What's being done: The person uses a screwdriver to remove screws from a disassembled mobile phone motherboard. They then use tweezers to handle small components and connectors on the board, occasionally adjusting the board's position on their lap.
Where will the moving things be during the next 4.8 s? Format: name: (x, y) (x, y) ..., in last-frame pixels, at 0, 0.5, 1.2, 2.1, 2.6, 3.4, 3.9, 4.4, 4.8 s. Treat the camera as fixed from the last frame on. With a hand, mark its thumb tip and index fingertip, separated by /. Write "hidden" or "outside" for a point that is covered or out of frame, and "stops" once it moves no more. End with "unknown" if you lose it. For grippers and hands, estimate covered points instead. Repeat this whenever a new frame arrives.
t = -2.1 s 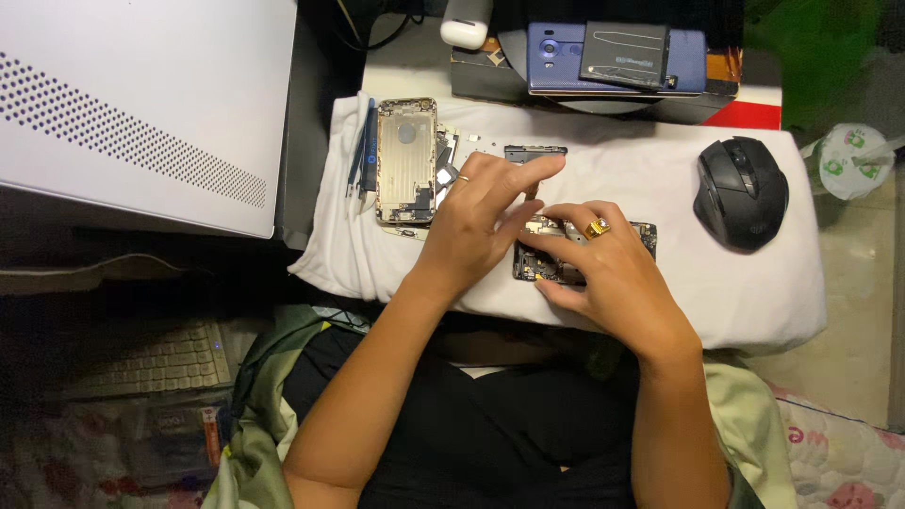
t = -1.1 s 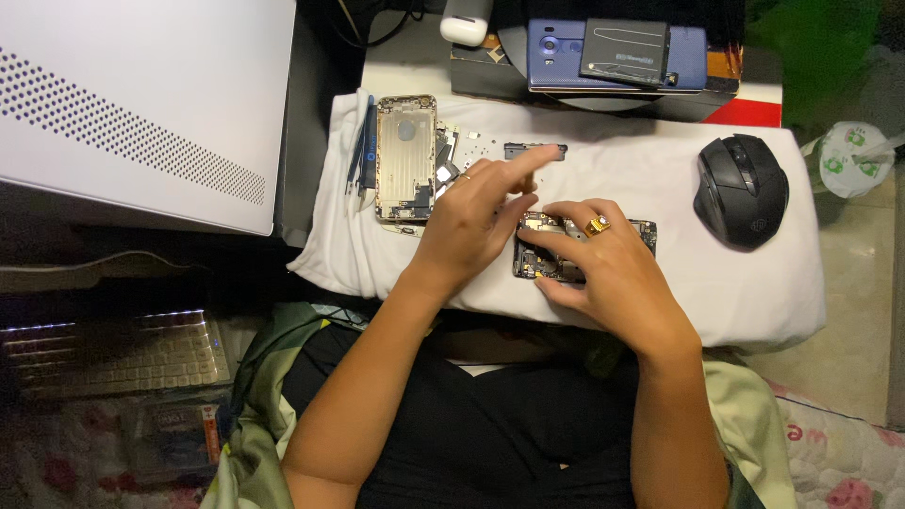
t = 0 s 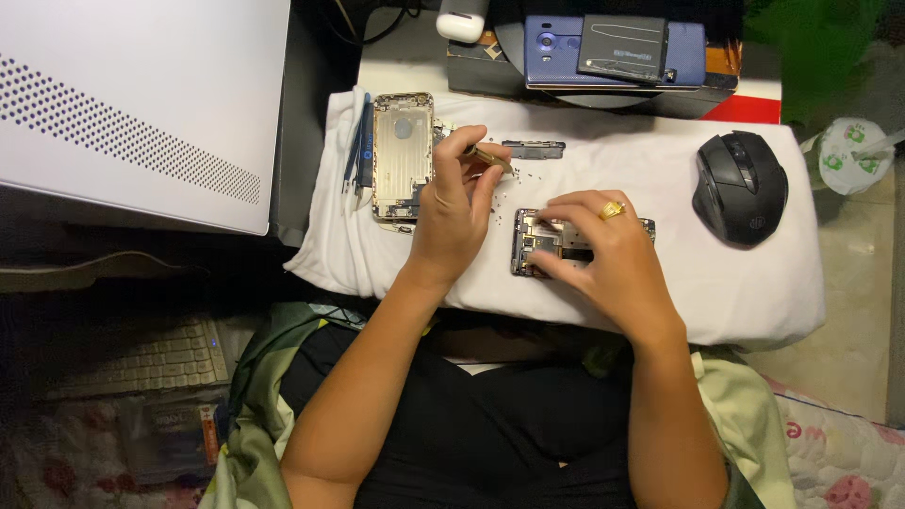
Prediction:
brass-colored precision screwdriver: (489, 157) (498, 172) (506, 178) (492, 184) (498, 201) hidden hidden hidden hidden
opened black phone with exposed motherboard: (581, 247) (582, 247) (582, 247) (587, 236) (592, 225) stops
left hand: (495, 174)/(482, 139) (504, 187)/(476, 142) (513, 196)/(489, 149) (504, 198)/(487, 151) (518, 210)/(514, 166) (543, 224)/(561, 204) (546, 226)/(559, 209) (548, 225)/(566, 214) (548, 225)/(566, 214)
right hand: (533, 259)/(540, 224) (545, 217)/(554, 201) (550, 213)/(556, 219) (540, 265)/(541, 212) (539, 247)/(532, 211) (539, 249)/(544, 224) stops

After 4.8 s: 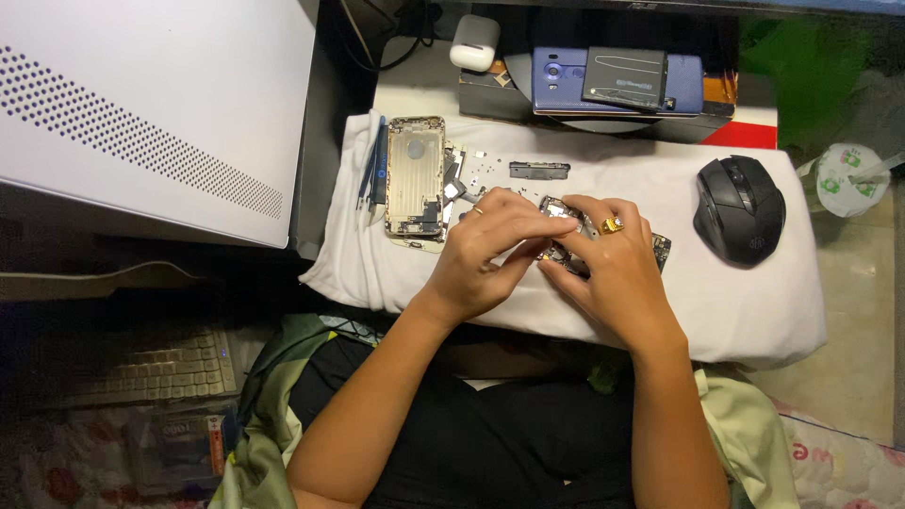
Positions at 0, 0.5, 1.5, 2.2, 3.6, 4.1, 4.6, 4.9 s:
left hand: (555, 243)/(572, 233) (557, 245)/(572, 234) (558, 248)/(575, 236) (557, 245)/(568, 235) (549, 244)/(567, 226) (507, 202)/(485, 149) (517, 205)/(513, 185) (511, 200)/(502, 175)
right hand: (545, 271)/(550, 248) (547, 272)/(552, 248) (546, 270)/(554, 250) (546, 270)/(555, 252) (545, 269)/(552, 248) (545, 274)/(539, 243) (541, 293)/(534, 266) (541, 257)/(552, 226)

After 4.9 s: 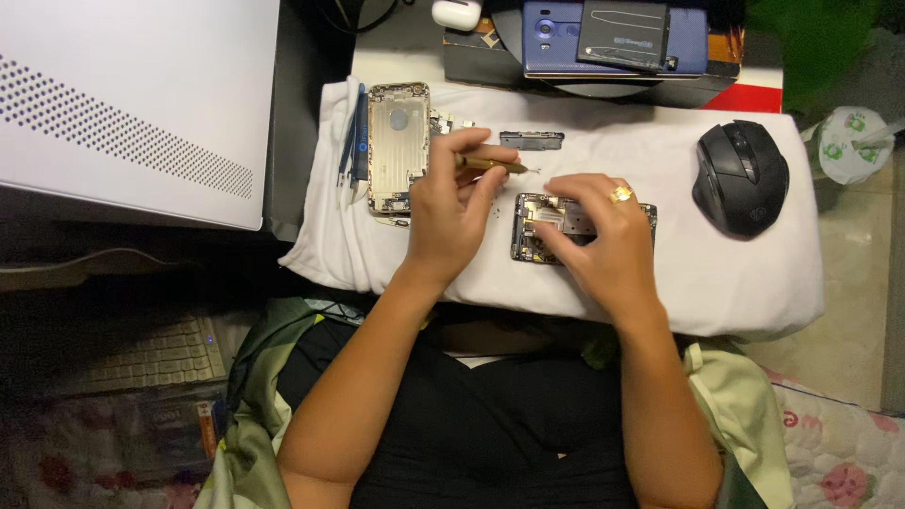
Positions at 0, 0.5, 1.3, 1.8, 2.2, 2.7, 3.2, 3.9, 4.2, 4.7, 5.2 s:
brass-colored precision screwdriver: (492, 164) (497, 173) (498, 175) (498, 179) (510, 194) (518, 208) hidden hidden hidden hidden hidden
left hand: (498, 172)/(489, 145) (505, 180)/(489, 142) (506, 181)/(491, 144) (505, 188)/(497, 134) (525, 216)/(513, 165) (536, 222)/(539, 181) (554, 234)/(576, 222) (554, 229)/(584, 212) (551, 228)/(580, 210) (551, 230)/(582, 211) (548, 232)/(575, 212)
right hand: (532, 232)/(543, 199) (546, 204)/(550, 203) (549, 203)/(550, 207) (549, 204)/(549, 208) (552, 204)/(553, 211) (566, 196)/(567, 205) (562, 200)/(568, 207) (558, 201)/(565, 208) (558, 201)/(564, 208) (559, 202)/(564, 208) (567, 199)/(564, 209)

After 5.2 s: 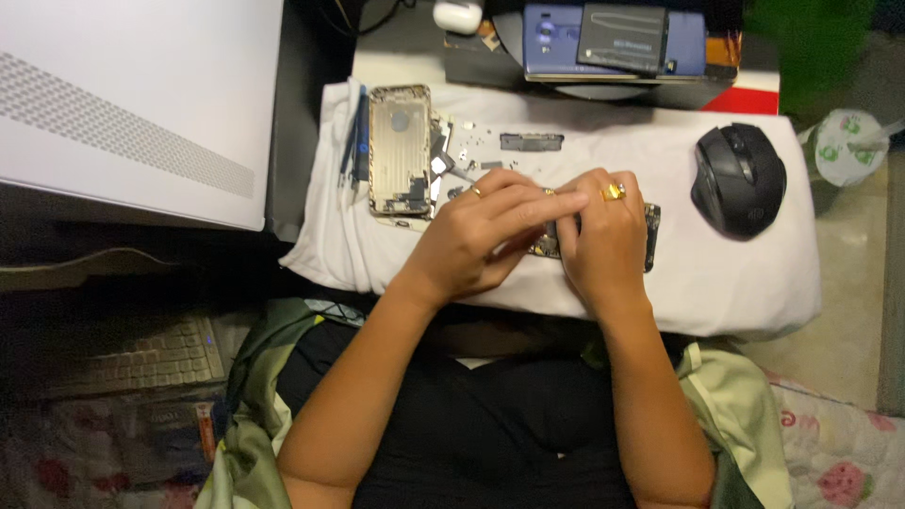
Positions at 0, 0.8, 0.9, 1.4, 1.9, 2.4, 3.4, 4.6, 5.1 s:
brass-colored precision screwdriver: hidden hidden hidden (535, 220) (503, 173) (506, 172) (510, 177) (529, 189) (535, 185)
left hand: (553, 230)/(580, 210) (548, 232)/(571, 206) (544, 228)/(573, 198) (548, 227)/(565, 191) (516, 193)/(500, 158) (518, 190)/(510, 154) (520, 191)/(517, 154) (542, 191)/(556, 161) (539, 195)/(562, 160)

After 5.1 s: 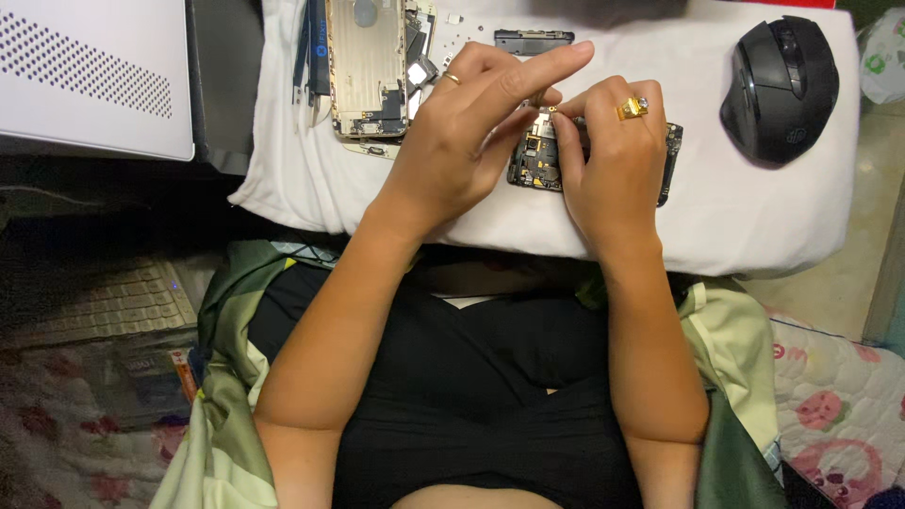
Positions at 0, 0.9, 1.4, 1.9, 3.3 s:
brass-colored precision screwdriver: (537, 98) hidden hidden (494, 76) (495, 83)
left hand: (542, 112)/(575, 60) (557, 126)/(580, 63) (535, 116)/(550, 43) (508, 100)/(463, 8) (510, 105)/(457, 16)
right hand: (562, 115)/(574, 127) (556, 123)/(571, 128) (562, 117)/(568, 120) (537, 133)/(548, 138) (538, 129)/(552, 142)

